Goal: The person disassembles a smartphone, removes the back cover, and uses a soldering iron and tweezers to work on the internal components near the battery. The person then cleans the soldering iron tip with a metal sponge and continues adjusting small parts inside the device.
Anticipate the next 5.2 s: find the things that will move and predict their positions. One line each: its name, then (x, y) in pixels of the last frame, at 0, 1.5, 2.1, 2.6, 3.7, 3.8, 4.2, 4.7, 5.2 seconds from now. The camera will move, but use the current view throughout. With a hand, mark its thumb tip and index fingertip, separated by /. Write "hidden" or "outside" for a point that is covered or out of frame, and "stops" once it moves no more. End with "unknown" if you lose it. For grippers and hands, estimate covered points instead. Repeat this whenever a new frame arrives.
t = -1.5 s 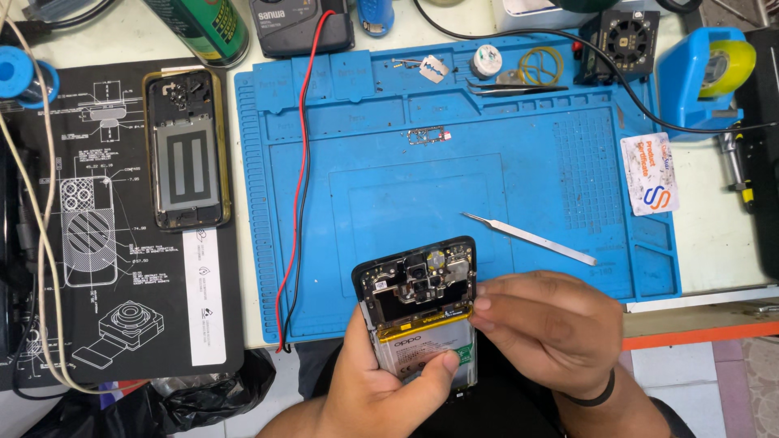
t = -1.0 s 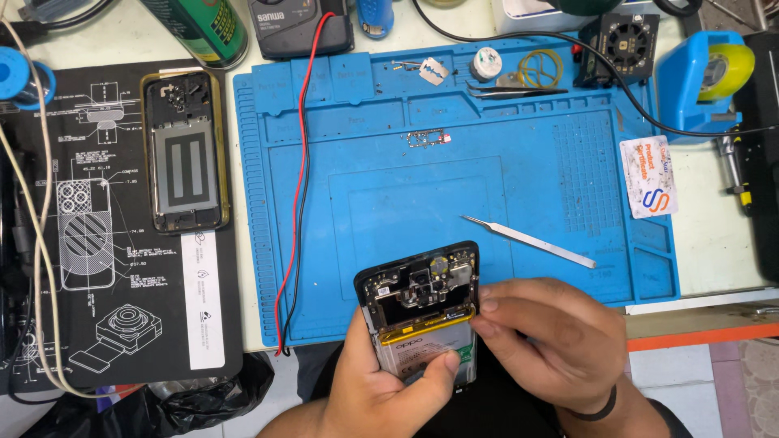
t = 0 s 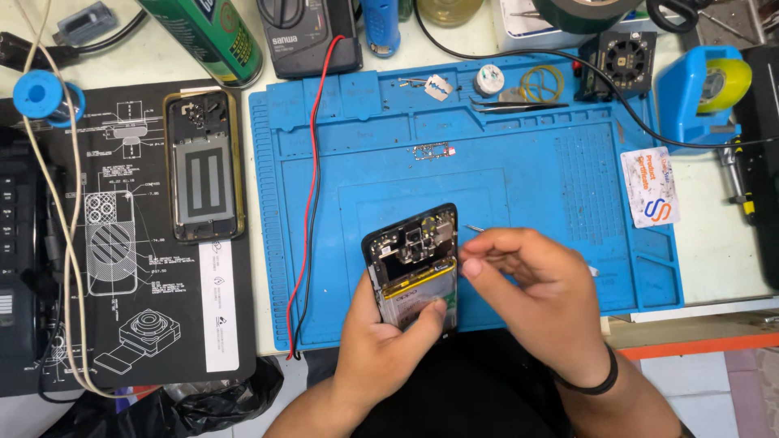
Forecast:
opened smartphone with exposed battery: (415, 277) (425, 286) (406, 297) (386, 289) (343, 280) (346, 285) (366, 298) (372, 304) (387, 304)
small curved black strip: hidden hidden hidden (453, 276) (456, 295) (469, 298) (467, 270) stops
left hand: (439, 307)/(421, 262) (433, 300)/(408, 269) (443, 320)/(439, 287) (429, 314)/(407, 272) (382, 306)/(340, 260) (383, 314)/(342, 259) (390, 336)/(354, 239) (412, 331)/(356, 269) (423, 322)/(373, 278)
right hand: (468, 266)/(470, 245) (457, 257)/(494, 204) (469, 266)/(497, 227) (470, 272)/(497, 244) (477, 294)/(490, 276) (498, 294)/(489, 293) (641, 245)/(640, 247) (440, 313)/(459, 271) (440, 298)/(452, 258)

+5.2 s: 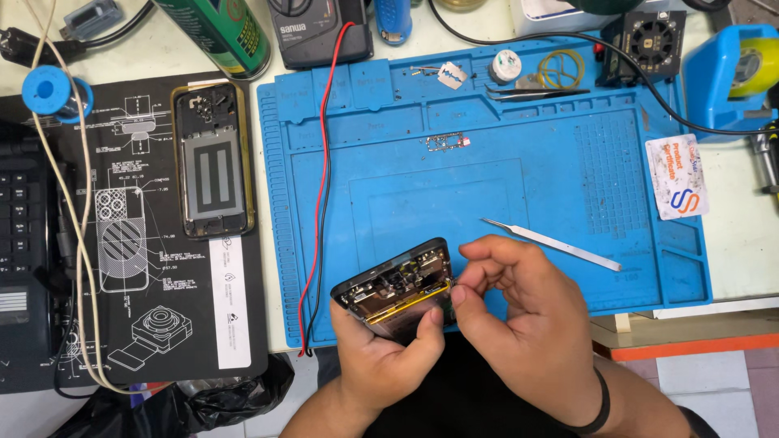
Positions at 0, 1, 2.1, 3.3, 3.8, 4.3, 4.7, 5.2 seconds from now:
opened smartphone with exposed battery: (399, 299) (420, 278) (422, 279) (339, 260) (328, 264) (337, 264) (333, 270) (373, 282)
long silver tweezers: (553, 245) (553, 245) (553, 245) (576, 197) (584, 205) stops
black corded soldering iron: hidden hidden hidden hidden hidden outside (511, 265) (510, 261)
left hand: (436, 317)/(384, 273) (441, 302)/(404, 264) (444, 304)/(409, 264) (363, 278)/(320, 234) (350, 278)/(312, 236) (359, 277)/(321, 238) (355, 287)/(318, 247) (397, 302)/(360, 265)
right hand: (454, 293)/(466, 252) (466, 274)/(471, 217) (484, 284)/(473, 244) (569, 211)/(570, 193) unknown

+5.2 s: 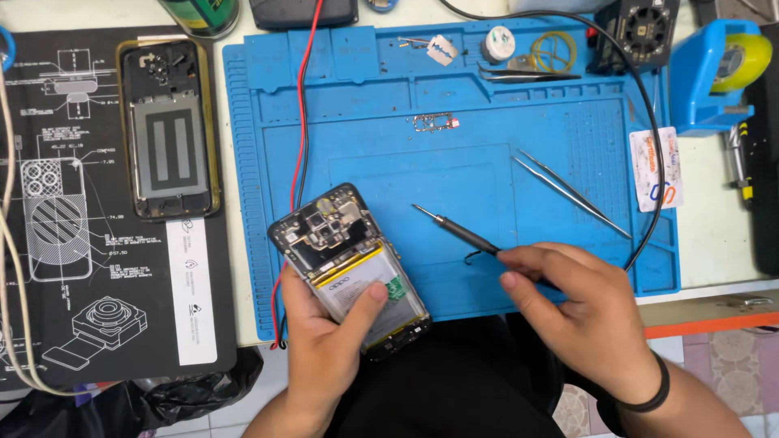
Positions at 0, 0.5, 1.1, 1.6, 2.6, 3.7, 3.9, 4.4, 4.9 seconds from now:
opened smartphone with exposed battery: (348, 270) (383, 281) (395, 282) (377, 269) (389, 249) (399, 283) (403, 283) (410, 293) (417, 306)
long silver tweezers: (572, 195) (572, 195) (572, 195) (572, 195) (660, 254) (525, 283) (529, 287) (536, 305) (532, 305)
black corded soldering iron: (495, 251) (477, 240) stops
left hand: (374, 291)/(335, 252) (414, 310)/(378, 278) (429, 312)/(394, 278) (403, 290)/(365, 244) (396, 267)/(366, 236) (399, 318)/(377, 273) (401, 320)/(380, 274) (404, 333)/(387, 278) (410, 341)/(399, 286)
right hand: (507, 278)/(506, 254) (430, 275)/(440, 254) (435, 272)/(438, 250) (485, 240)/(493, 210) (629, 261)/(606, 226) (477, 285)/(489, 247) (481, 297)/(493, 253) (481, 304)/(495, 262) (481, 305)/(498, 260)

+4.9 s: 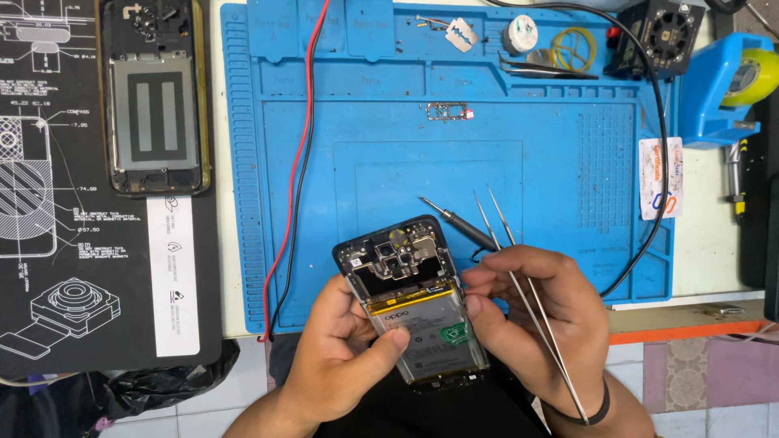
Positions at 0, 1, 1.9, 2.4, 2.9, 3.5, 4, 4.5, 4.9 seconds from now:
opened smartphone with exposed battery: (409, 299) (386, 253) (395, 237) stops
long silver tweezers: (533, 307) (619, 280) (511, 270) (512, 266) (511, 265) stops
left hand: (400, 335)/(392, 278) (387, 277)/(365, 230) (400, 260)/(375, 222) (406, 264)/(382, 228) stops
right hand: (475, 302)/(496, 258) (565, 246)/(563, 227) (469, 250)/(494, 239) (468, 244)/(492, 240) (465, 241)/(490, 237) stops

